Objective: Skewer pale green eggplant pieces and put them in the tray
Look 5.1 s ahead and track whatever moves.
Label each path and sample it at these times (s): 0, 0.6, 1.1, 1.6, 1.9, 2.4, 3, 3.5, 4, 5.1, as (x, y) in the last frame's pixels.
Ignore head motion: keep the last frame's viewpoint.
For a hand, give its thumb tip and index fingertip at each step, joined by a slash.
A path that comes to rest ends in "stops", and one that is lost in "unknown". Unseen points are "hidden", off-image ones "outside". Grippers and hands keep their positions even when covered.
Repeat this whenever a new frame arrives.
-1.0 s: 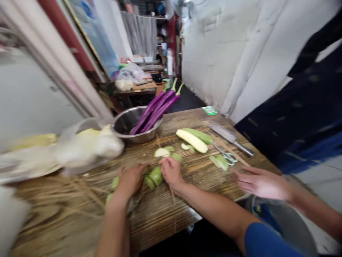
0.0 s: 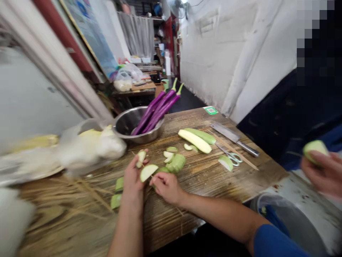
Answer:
bamboo skewer with pale green eggplant: (149, 172) (148, 178) stops
half-moon eggplant slice: (141, 158) (133, 159) (131, 159) (131, 160) (132, 160) (131, 160) (133, 160) (126, 158) (126, 159) (133, 160)
left hand: (142, 155)/(146, 151) (132, 157)/(132, 151) (126, 156)/(130, 151) (130, 156)/(131, 153) (130, 156)/(132, 152) (128, 155)/(132, 152) (124, 155)/(134, 150) (115, 156)/(124, 145) (115, 157)/(127, 149) (126, 154)/(134, 153)
right hand: (154, 179)/(150, 187) (152, 183)/(149, 191) (153, 185)/(150, 193) (154, 187)/(150, 194) (154, 186)/(150, 193) (153, 186)/(150, 192) (153, 185)/(149, 192) (149, 188)/(148, 195) (154, 191)/(149, 190) (153, 189)/(148, 194)

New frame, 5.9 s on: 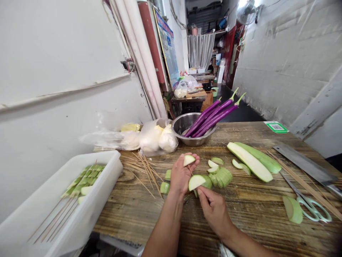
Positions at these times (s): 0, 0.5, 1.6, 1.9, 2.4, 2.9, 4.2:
bamboo skewer with pale green eggplant: (196, 182) (198, 181) (199, 174) (204, 171) (212, 164) (206, 168) (206, 185)
half-moon eggplant slice: (189, 160) (192, 160) (195, 163) (200, 160) (211, 152) (203, 156) (199, 174)
left hand: (185, 154)/(190, 155) (187, 155)/(192, 155) (190, 158)/(199, 157) (192, 156)/(202, 156) (185, 200)/(184, 184) (179, 212)/(178, 198) (188, 156)/(190, 155)
right hand: (199, 191)/(194, 197) (199, 190)/(196, 198) (203, 182)/(201, 192) (206, 178)/(199, 182) (214, 174)/(208, 174) (211, 179)/(204, 182) (211, 193)/(209, 202)

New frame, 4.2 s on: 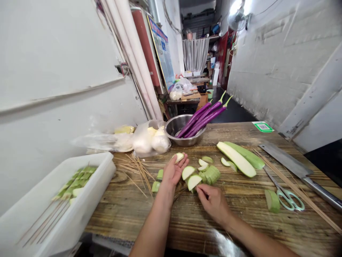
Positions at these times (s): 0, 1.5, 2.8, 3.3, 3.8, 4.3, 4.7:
bamboo skewer with pale green eggplant: (194, 182) (195, 180) (195, 179) (199, 169) (200, 169) (203, 172) (198, 174)
half-moon eggplant slice: (188, 172) (189, 171) (191, 169) (195, 160) (195, 160) (196, 158) (194, 161)
half-moon eggplant slice: (180, 157) (185, 160) (189, 161) (192, 151) (193, 151) (194, 151) (189, 152)
left hand: (178, 156)/(180, 154) (185, 158)/(188, 157) (187, 158)/(192, 158) (188, 155)/(198, 156) (198, 162)/(203, 163) (200, 165)/(204, 166) (190, 157)/(194, 157)
right hand: (198, 189)/(196, 198) (198, 187)/(197, 197) (199, 185)/(200, 198) (202, 178)/(198, 181) (201, 178)/(197, 180) (202, 178)/(198, 183) (201, 180)/(197, 184)

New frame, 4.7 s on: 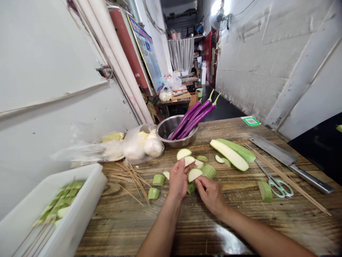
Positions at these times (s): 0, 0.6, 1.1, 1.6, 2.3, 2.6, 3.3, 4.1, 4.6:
bamboo skewer with pale green eggplant: (194, 174) (193, 177) (191, 180) (193, 176) (192, 181) (192, 181) (192, 178) (204, 161) (201, 165)
half-moon eggplant slice: (189, 161) (187, 164) (186, 166) (191, 165) (185, 173) (186, 171) (186, 169) (199, 153) (197, 156)
half-moon eggplant slice: (184, 153) (181, 158) (179, 160) (182, 155) (179, 161) (182, 162) (180, 162) (195, 145) (192, 149)
left hand: (185, 158)/(189, 158) (185, 160)/(189, 159) (185, 162)/(188, 160) (188, 160)/(193, 160) (175, 157)/(180, 156) (179, 157)/(184, 158) (170, 156)/(183, 156) (192, 194)/(186, 181) (192, 194)/(186, 176)
right hand: (198, 180)/(194, 184) (195, 182)/(195, 193) (195, 184)/(196, 194) (196, 179)/(195, 191) (195, 186)/(196, 197) (195, 186)/(198, 197) (196, 182)/(198, 193) (206, 168)/(203, 174) (204, 172)/(200, 174)

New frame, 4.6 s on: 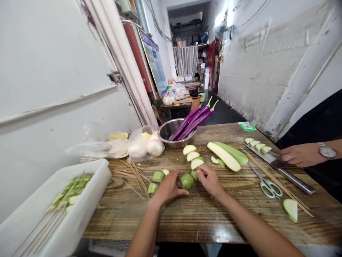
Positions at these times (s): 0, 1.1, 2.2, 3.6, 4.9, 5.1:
bamboo skewer with pale green eggplant: (197, 163) (187, 166) (184, 172) (183, 176) (195, 163) (194, 163)
half-moon eggplant slice: (193, 156) (181, 159) (178, 160) (177, 169) (191, 154) (190, 155)
half-moon eggplant slice: (189, 149) (177, 152) (173, 154) (171, 159) (188, 147) (187, 149)
left hand: (187, 189)/(183, 173) (187, 161)/(189, 159) (177, 156)/(180, 153) (167, 155)/(170, 154) (185, 191)/(183, 176) (185, 195)/(185, 180)
right hand: (198, 170)/(195, 172) (192, 179)/(190, 187) (190, 180)/(187, 185) (189, 184)/(185, 189) (198, 169)/(193, 172) (197, 170)/(193, 173)

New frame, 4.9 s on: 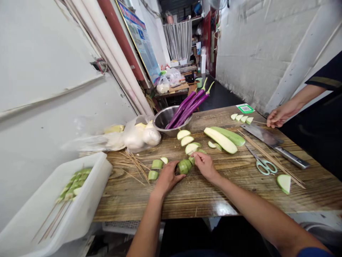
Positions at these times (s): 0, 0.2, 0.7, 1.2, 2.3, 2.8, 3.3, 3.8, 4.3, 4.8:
bamboo skewer with pale green eggplant: (191, 148) (190, 149) (186, 152) (182, 163) (181, 166) (182, 166) (183, 166) stops
half-moon eggplant slice: (187, 141) (186, 142) (180, 144) (175, 156) (175, 159) (176, 159) (177, 159) stops
half-moon eggplant slice: (183, 134) (182, 135) (175, 138) (170, 150) (170, 153) (170, 154) (172, 153) stops
half-moon eggplant slice: (183, 168) (181, 170) (165, 152) (160, 142) (162, 144) (164, 144) (166, 144) (169, 145) stops
left hand: (184, 176)/(181, 162) (183, 179)/(183, 166) (165, 156)/(166, 148) (156, 141)/(163, 137) (160, 142)/(161, 140) (159, 141)/(162, 140) (163, 142)/(164, 141) (166, 142)/(167, 141) stops
right hand: (194, 155)/(190, 157) (193, 155)/(189, 159) (190, 159)/(186, 160) (185, 167)/(185, 173) (184, 170)/(183, 177) (185, 170)/(186, 179) (185, 170)/(187, 179) (186, 168)/(186, 178) stops

